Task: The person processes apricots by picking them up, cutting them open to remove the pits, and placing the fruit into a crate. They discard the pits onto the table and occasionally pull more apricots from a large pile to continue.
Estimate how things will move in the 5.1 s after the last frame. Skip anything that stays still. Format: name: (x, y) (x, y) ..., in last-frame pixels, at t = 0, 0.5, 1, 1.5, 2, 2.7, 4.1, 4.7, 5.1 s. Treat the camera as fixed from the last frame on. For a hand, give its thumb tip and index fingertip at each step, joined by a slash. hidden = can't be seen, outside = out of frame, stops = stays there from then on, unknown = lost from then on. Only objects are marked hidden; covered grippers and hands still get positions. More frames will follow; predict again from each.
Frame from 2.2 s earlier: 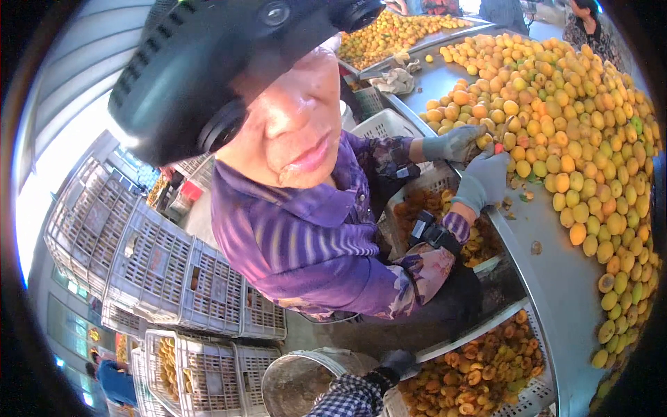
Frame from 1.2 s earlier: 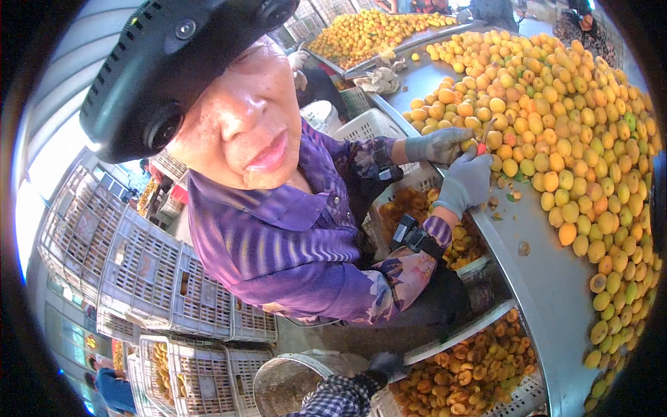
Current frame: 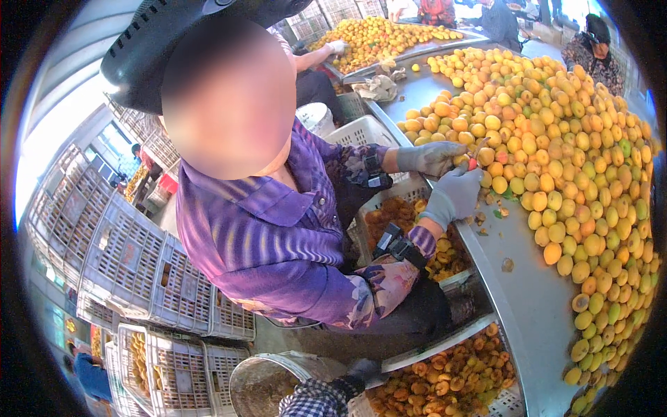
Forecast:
left hand: (389, 377)/(376, 371) (388, 376)/(375, 370) (390, 374)/(375, 370) (388, 368)/(368, 356) (343, 277)/(340, 258) unknown

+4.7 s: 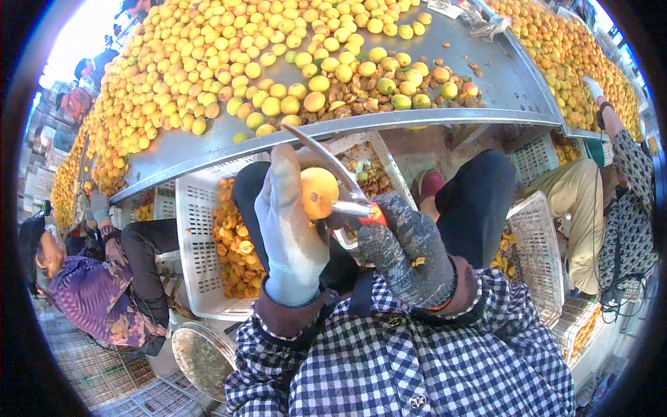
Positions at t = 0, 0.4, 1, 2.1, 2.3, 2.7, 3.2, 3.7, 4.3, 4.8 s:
red-handled curved pitting knife: (367, 211) (366, 207) (359, 182) (370, 198) (370, 189) (387, 175) (376, 124) (365, 70) (366, 68) (360, 74)
yellow-orange apricot: (318, 193) (329, 192) hidden (323, 147) (330, 151) (349, 137) (327, 106) (333, 41) (351, 67) (343, 73)
left hand: (282, 158)/(317, 156) (294, 163)/(316, 155) (280, 147)/(296, 149) (235, 109)/(304, 87) (261, 94)/(306, 90) (299, 126)/(327, 97) (272, 80)/(321, 88) (318, 29)/(336, 36) (364, 57)/(351, 60) (355, 60)/(351, 62)
right hand: (357, 236)/(361, 210) (348, 234)/(368, 209) (351, 198)/(346, 183) (357, 220)/(364, 194) (358, 218)/(378, 193) (372, 193)/(369, 186) (372, 163)/(355, 141) (360, 87)/(362, 80) (366, 85)/(367, 72) (371, 86)/(373, 78)

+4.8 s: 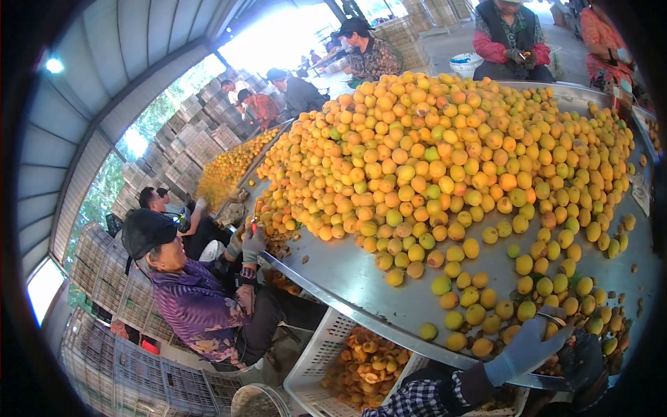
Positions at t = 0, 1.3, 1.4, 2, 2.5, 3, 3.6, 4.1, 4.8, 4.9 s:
red-handled curved pitting knife: (563, 324) (577, 301) (582, 302) (607, 358) (603, 364) (591, 380) (589, 355) (579, 342) (550, 380) (560, 376)
yellow-orange apricot: (552, 329) (546, 334) (544, 332) (547, 327) (551, 324) (547, 318) (543, 321) (539, 311) (533, 298) (529, 297)
left hand: (568, 328)/(564, 315) (545, 341)/(555, 311) (545, 337)/(556, 308) (546, 295)/(558, 301) (552, 299)/(561, 302) (542, 291)/(555, 295) (552, 295)/(555, 314) (561, 294)/(559, 300) (529, 274)/(532, 281) (526, 275)/(532, 283)
right hand: (563, 348)/(569, 333) (567, 319)/(574, 309) (571, 320)/(576, 309) (588, 363)/(603, 334) (590, 363)/(594, 343) (570, 378)/(585, 360) (581, 349)/(581, 339) (592, 333)/(589, 329) (539, 366)/(556, 344) (539, 369)/(560, 346)

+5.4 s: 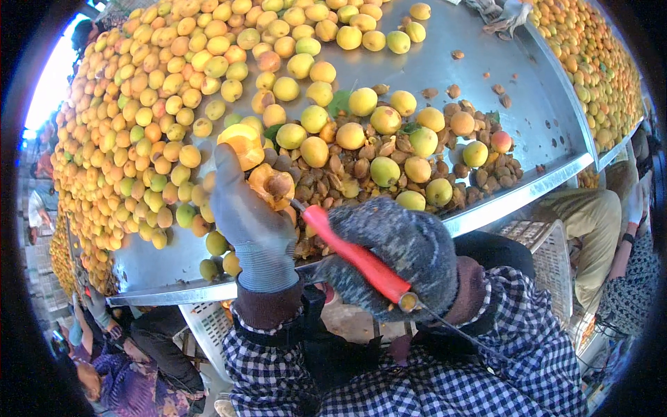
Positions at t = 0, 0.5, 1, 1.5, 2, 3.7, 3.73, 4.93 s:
red-handled curved pitting knife: (386, 281) (356, 249) (471, 149) (425, 155) (420, 203) (390, 391) (387, 388) (397, 373)
yellow-orange apricot: (257, 167) (246, 172) (179, 327) hidden hidden hidden hidden hidden
yellow-orange apricot: (190, 156) (190, 156) (190, 156) (169, 152) (232, 307) (367, 401) (366, 404) outside
left hand: (220, 149)/(251, 142) (206, 158)/(232, 147) (172, 315)/(143, 309) (204, 157)/(179, 144) (199, 310)/(221, 252) (333, 395)/(374, 368) (333, 399)/(374, 371) outside/(348, 358)
right hand: (334, 276)/(335, 223) (331, 245)/(332, 202) (425, 175)/(432, 164) (409, 175)/(425, 157) (412, 249)/(419, 216) (382, 413)/(397, 388) (380, 409)/(398, 386) (392, 397)/(400, 375)

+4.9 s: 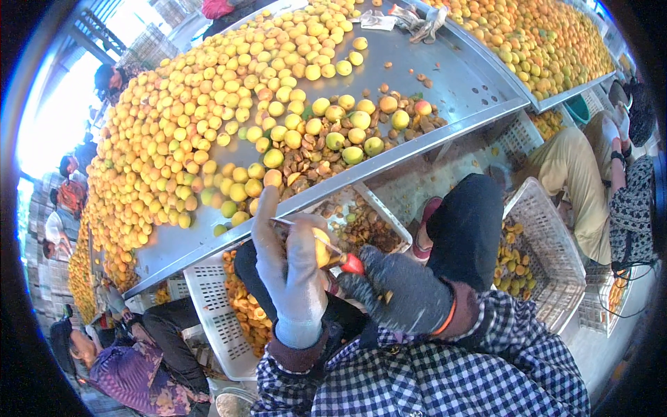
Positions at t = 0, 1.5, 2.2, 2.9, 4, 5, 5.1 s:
red-handled curved pitting knife: (346, 261) (298, 177) (301, 151) (310, 154) (324, 117) (353, 107) (359, 116)
yellow-orange apricot: (319, 248) (249, 123) (281, 61) (276, 95) (297, 109) (268, 114) (272, 113)
left hand: (294, 229)/(286, 190) (267, 146)/(275, 142) (257, 131)/(272, 128) (293, 126)/(291, 125) (313, 149)/(315, 129) (284, 134)/(286, 130) (286, 138)/(287, 130)
right hand: (345, 288)/(353, 271) (310, 200)/(319, 175) (312, 163)/(316, 150) (317, 168)/(329, 159) (313, 137)/(323, 126) (331, 120)/(334, 115) (330, 130)/(335, 118)

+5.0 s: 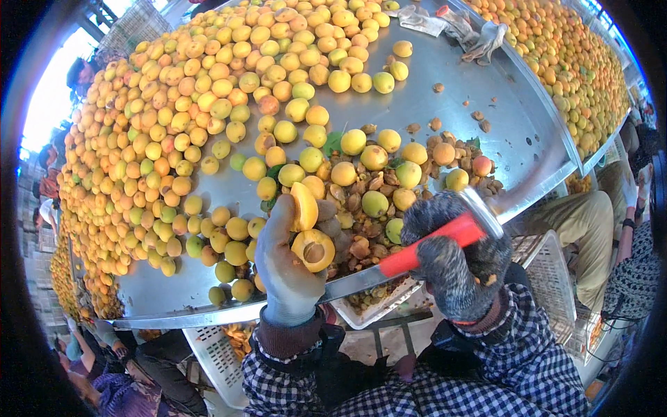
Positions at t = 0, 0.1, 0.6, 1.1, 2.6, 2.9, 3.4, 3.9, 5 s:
red-handled curved pitting knife: (459, 231) (467, 254) (466, 267) (412, 286) (351, 291) (355, 309) (375, 262) (441, 204) (405, 380)
yellow-orange apricot: (308, 229) (317, 229) (343, 238) (320, 233) (294, 199) (306, 203) (283, 211) hidden hidden
left hand: (314, 215)/(311, 194) (318, 221)/(313, 196) (351, 250)/(328, 211) (322, 224)/(316, 209) (272, 183)/(297, 186) (279, 186)/(306, 191) (256, 199)/(272, 191) (193, 333)/(173, 330) (324, 396)/(320, 343)
right hand: (424, 251)/(418, 226) (418, 265)/(420, 234) (408, 281)/(408, 253) (371, 289)/(367, 263) (334, 290)/(332, 265) (339, 294)/(338, 277) (353, 264)/(360, 231) (411, 227)/(420, 213) (405, 396)/(398, 380)

